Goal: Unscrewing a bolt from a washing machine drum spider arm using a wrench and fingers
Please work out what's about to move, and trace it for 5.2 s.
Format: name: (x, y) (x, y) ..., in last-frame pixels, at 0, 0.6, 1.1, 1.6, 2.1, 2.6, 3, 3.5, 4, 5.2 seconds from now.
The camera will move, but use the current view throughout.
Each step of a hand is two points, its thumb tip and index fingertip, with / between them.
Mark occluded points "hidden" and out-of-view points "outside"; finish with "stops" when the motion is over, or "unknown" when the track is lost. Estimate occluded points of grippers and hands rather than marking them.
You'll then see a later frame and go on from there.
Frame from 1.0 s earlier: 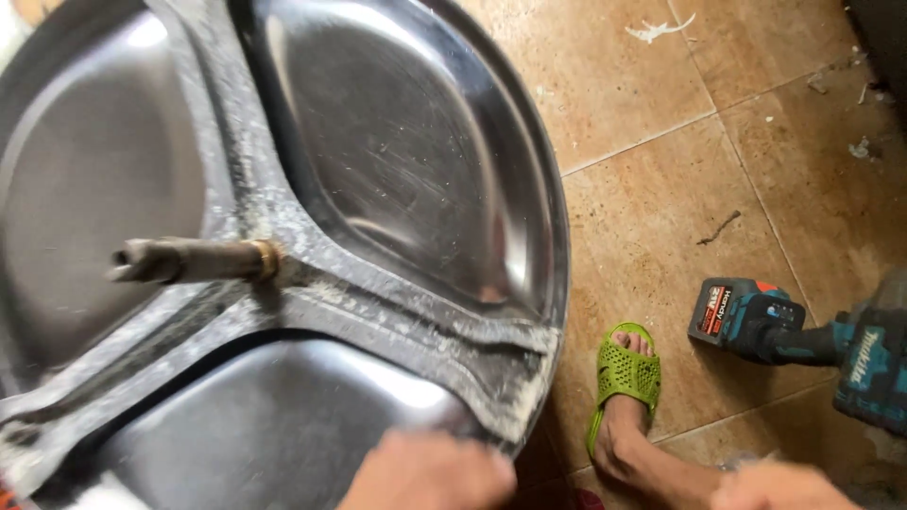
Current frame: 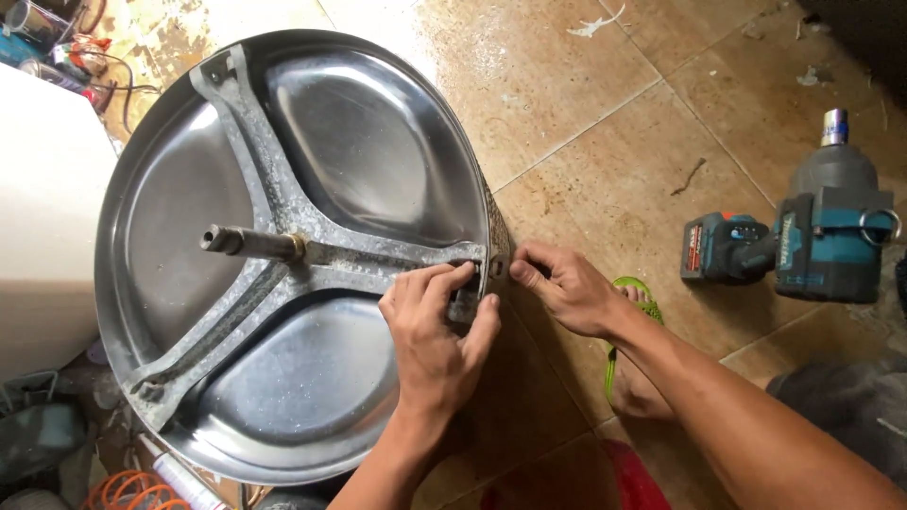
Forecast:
small metal wrench: (539, 268) (501, 260) (511, 257) (521, 254) (531, 251) (512, 246) (505, 253) (512, 254) (518, 255) (502, 254)
left hand: (496, 295)/(475, 267) (490, 293)/(468, 259) (477, 284)/(463, 261) (476, 278)/(464, 255) (482, 289)/(457, 245) (481, 284)/(463, 250) (480, 282)/(466, 252) (478, 280)/(466, 256) (483, 289)/(466, 251) (478, 278)/(467, 253)
right hand: (509, 261)/(515, 281) (505, 267)/(476, 256) (503, 265)/(497, 267) (516, 264)/(480, 297) (531, 251)/(524, 287) (511, 255)/(511, 260) (507, 263)/(493, 265) (526, 263)/(499, 290) (530, 258)/(504, 297) (498, 259)/(497, 278)

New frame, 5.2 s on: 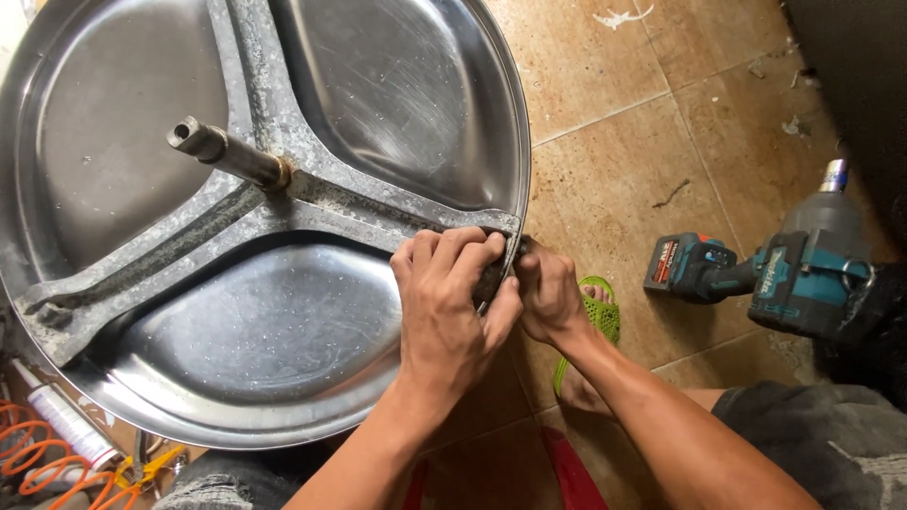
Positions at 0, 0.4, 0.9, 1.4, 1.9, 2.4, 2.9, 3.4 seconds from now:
small metal wrench: (523, 248) (527, 243) (519, 250) (550, 244) (538, 255) (532, 251) (530, 255) (534, 309)
left hand: (517, 276)/(505, 246) (517, 279)/(506, 248) (515, 274)/(501, 243) (521, 304)/(509, 241) (522, 310)/(507, 242) (519, 290)/(507, 250) stops
right hand: (527, 254)/(509, 273) (534, 252)/(521, 279) (526, 245)/(504, 283) (555, 247)/(548, 279) (539, 243)/(534, 275) (536, 253)/(502, 247) (529, 251)/(495, 274) (532, 255)/(514, 296)

